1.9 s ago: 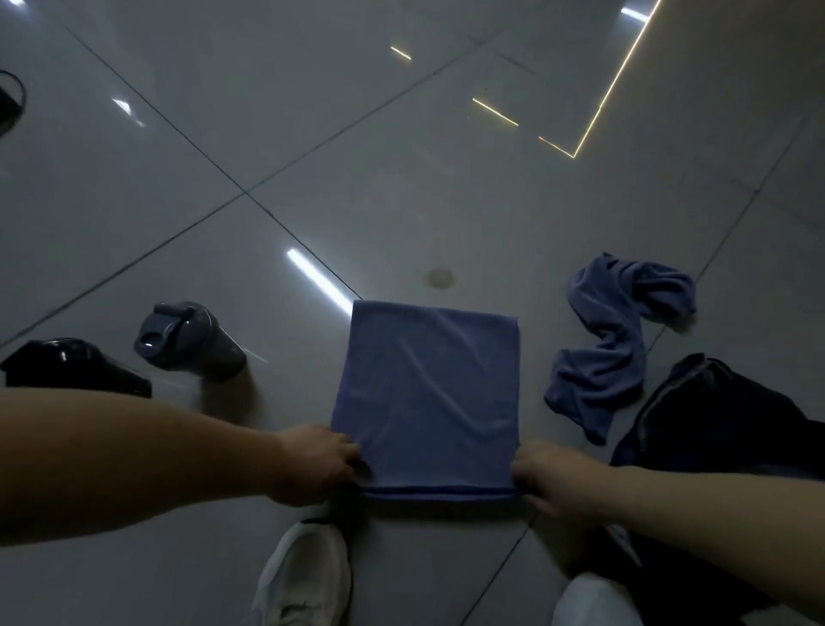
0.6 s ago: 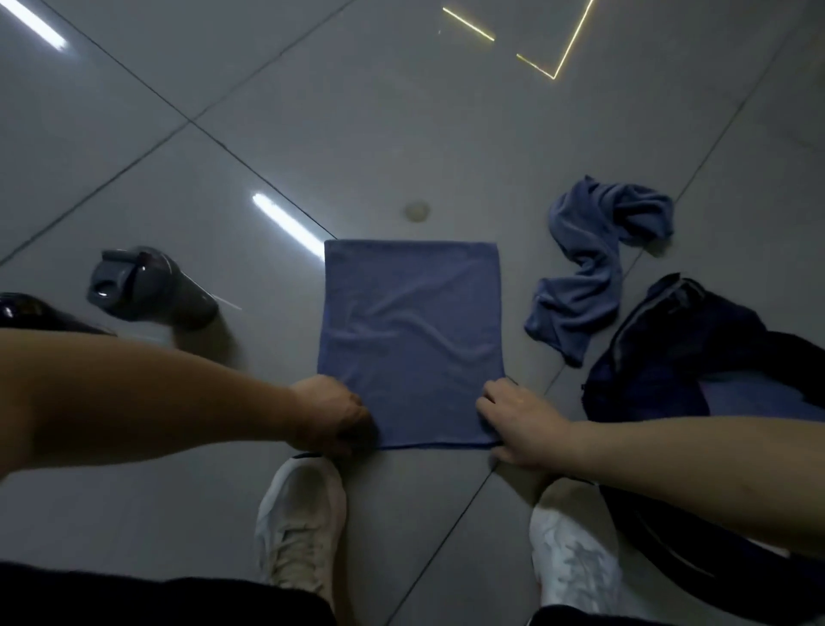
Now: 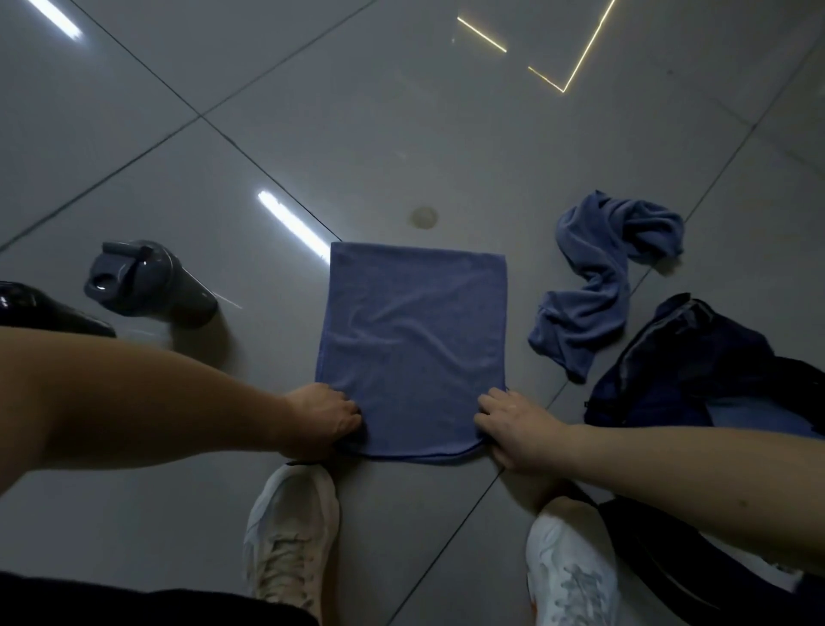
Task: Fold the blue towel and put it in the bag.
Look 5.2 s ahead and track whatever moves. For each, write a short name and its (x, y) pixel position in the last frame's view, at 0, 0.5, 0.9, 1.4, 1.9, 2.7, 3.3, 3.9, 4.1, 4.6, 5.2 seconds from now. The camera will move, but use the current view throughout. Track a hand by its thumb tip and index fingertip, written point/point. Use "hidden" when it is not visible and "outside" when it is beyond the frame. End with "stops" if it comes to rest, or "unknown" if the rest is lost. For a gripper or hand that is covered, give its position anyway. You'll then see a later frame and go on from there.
blue towel: (414, 351) (418, 343) (421, 340) (419, 330) (421, 325) (414, 327) (414, 324) (389, 319) (386, 319) (385, 314) (385, 329)
left hand: (338, 446)/(350, 429) (329, 422)/(342, 416) (352, 310)/(338, 309) (338, 268)/(336, 272) (377, 345)/(387, 320) (324, 359)/(334, 353) (414, 391)/(441, 366) (420, 434)/(409, 379) (425, 437)/(409, 382) (402, 407)/(403, 385) (364, 350)/(361, 349)
right hand: (501, 446)/(500, 438) (496, 410)/(510, 404) (511, 322)/(516, 324) (497, 278)/(502, 283) (459, 339)/(459, 300) (465, 342)/(464, 292) (500, 303)/(504, 306) (458, 363)/(456, 362) (455, 360)/(446, 362) (467, 344)/(444, 344) (441, 322)/(433, 325)

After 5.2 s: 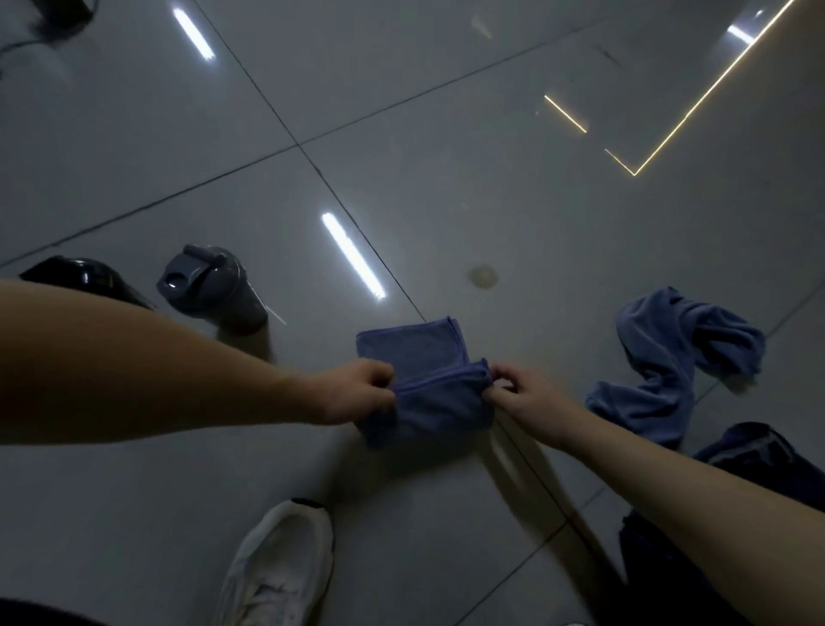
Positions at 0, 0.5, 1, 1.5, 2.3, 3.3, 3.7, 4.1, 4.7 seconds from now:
blue towel: (423, 385) (421, 372) (420, 373) (422, 372) (425, 370) (749, 391) outside outside outside
left hand: (397, 401)/(394, 399) (384, 345)/(377, 336) (383, 340)/(376, 336) (370, 355)/(364, 349) (396, 364)/(379, 338) (739, 418)/(774, 389) outside outside outside
right hand: (482, 391)/(473, 391) (457, 335)/(458, 338) (470, 378)/(475, 366) (415, 435)/(415, 386) (400, 478)/(387, 436) outside/(720, 358) outside outside outside

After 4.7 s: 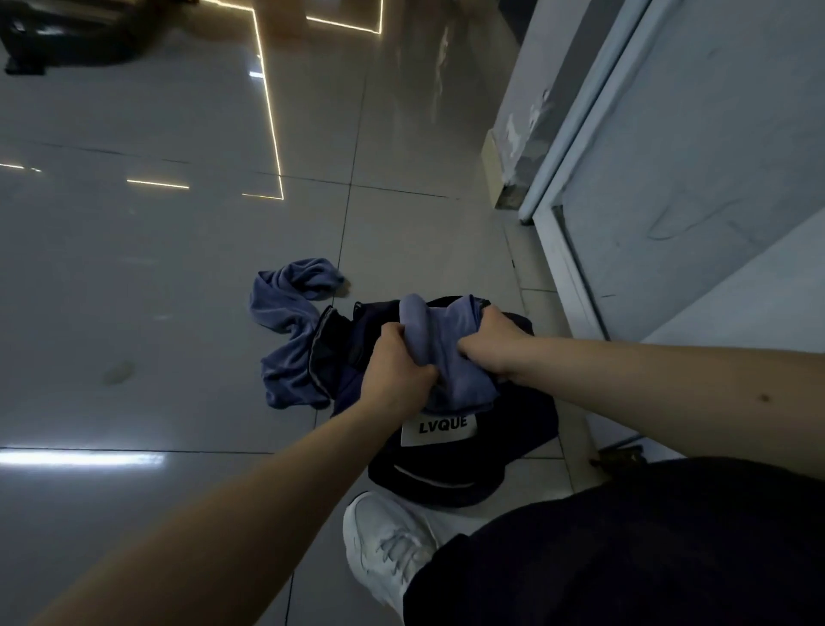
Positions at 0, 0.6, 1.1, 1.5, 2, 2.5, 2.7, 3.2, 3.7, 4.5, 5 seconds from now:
blue towel: (445, 352) (444, 350) (475, 334) (464, 346) (476, 362) (488, 355) (487, 350) (501, 362) (496, 365) (492, 366) (492, 360)
left hand: (431, 366)/(409, 331) (435, 371)/(437, 347) (477, 415)/(464, 415) (490, 417)/(503, 406) (484, 421)/(491, 417) (496, 396)/(499, 378) (495, 391)/(500, 358) (513, 401)/(524, 352) (518, 400)/(522, 362) (524, 403)/(507, 353) (520, 376)/(503, 366)
right hand: (452, 347)/(465, 334) (426, 388)/(437, 341) (473, 362)/(484, 317) (467, 388)/(469, 347) (467, 401)/(491, 362) (524, 395)/(501, 342) (520, 389)/(502, 336) (535, 360)/(535, 354) (543, 353)/(552, 359) (537, 344)/(547, 354) (537, 347)/(544, 355)

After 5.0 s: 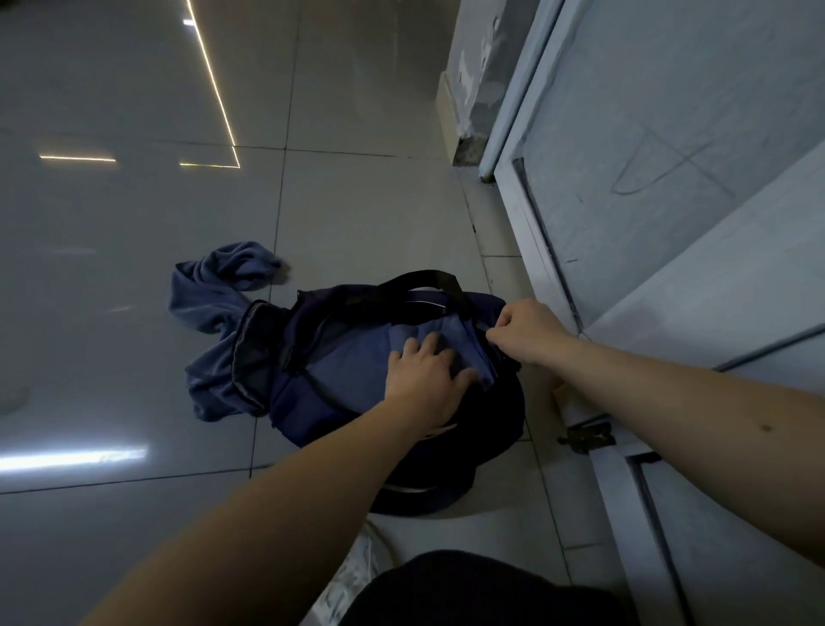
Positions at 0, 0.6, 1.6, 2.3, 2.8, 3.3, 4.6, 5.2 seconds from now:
blue towel: (441, 348) (420, 380) stops
blue towel with Yoga Fitness print: (222, 320) (222, 320) (174, 330) outside outside outside outside hidden
navy duffel bag: (389, 385) (404, 395) (395, 391) stops
left hand: (471, 366)/(454, 353) (330, 329)/(337, 338) (152, 352)/(135, 362) outside outside outside outside unknown
right hand: (489, 332)/(497, 340) (369, 290)/(376, 295) (174, 347)/(179, 343) outside outside outside outside unknown

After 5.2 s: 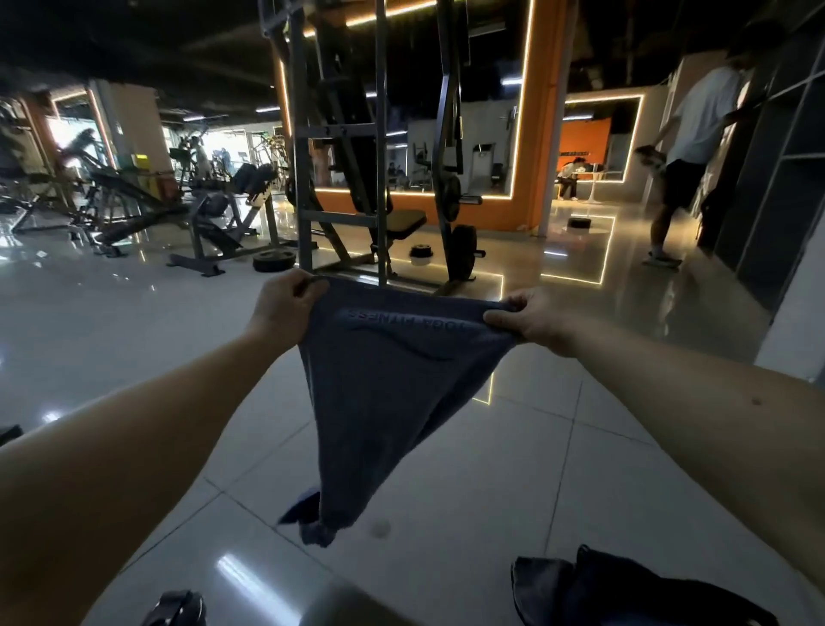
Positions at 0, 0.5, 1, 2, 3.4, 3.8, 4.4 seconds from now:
blue towel with Yoga Fitness print: (380, 394) (404, 423) (401, 413) (403, 547) (416, 623) (416, 618) (400, 535)
left hand: (324, 280)/(323, 291) (318, 280)/(318, 292) (326, 278)/(329, 288) (326, 559)/(313, 568) (348, 552)/(344, 549) (347, 537)/(340, 541) (329, 505)/(323, 503)
right hand: (487, 318)/(489, 319) (486, 295)/(488, 297) (470, 277)/(469, 281) (509, 532)/(510, 538) (429, 517)/(430, 524) (439, 506)/(443, 518) (450, 471)/(450, 474)

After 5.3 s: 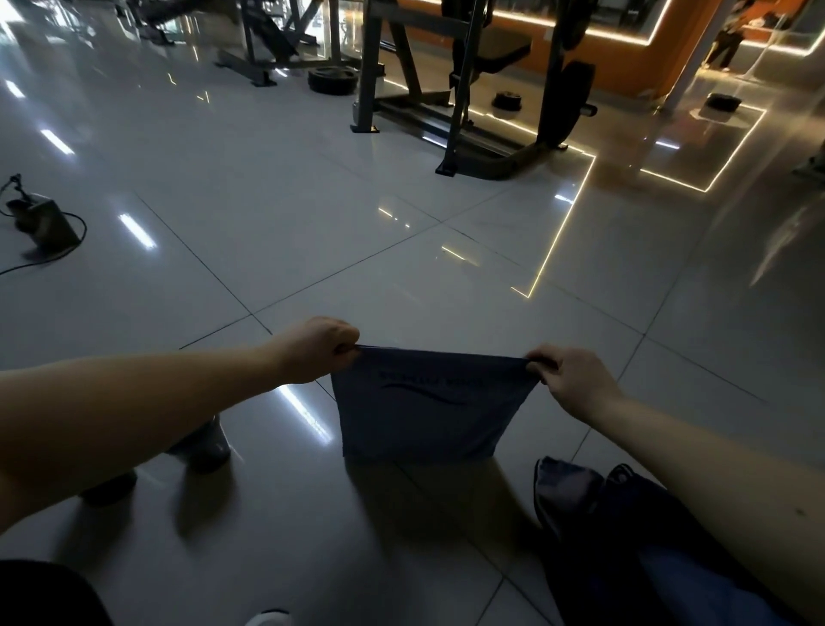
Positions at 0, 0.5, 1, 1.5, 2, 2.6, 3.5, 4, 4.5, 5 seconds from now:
blue towel with Yoga Fitness print: (428, 407) (422, 388) (421, 382) (424, 331) (409, 418) (401, 458) (401, 447) (403, 447) (398, 450) (404, 443)
left hand: (356, 351)/(330, 350) (357, 337)/(337, 327) (361, 335)/(344, 327) (363, 279)/(350, 274) (333, 450)/(338, 433) (337, 447)/(331, 439) (375, 441)/(367, 411) (389, 452)/(389, 419) (467, 491)/(465, 472) (458, 494)/(477, 482)
right hand: (533, 365)/(524, 359) (531, 342)/(526, 341) (517, 333)/(510, 335) (525, 291)/(516, 293) (490, 447)/(489, 458) (470, 446)/(470, 452) (424, 470)/(431, 440) (446, 434)/(448, 408) (463, 433)/(464, 432) (473, 434)/(469, 426)

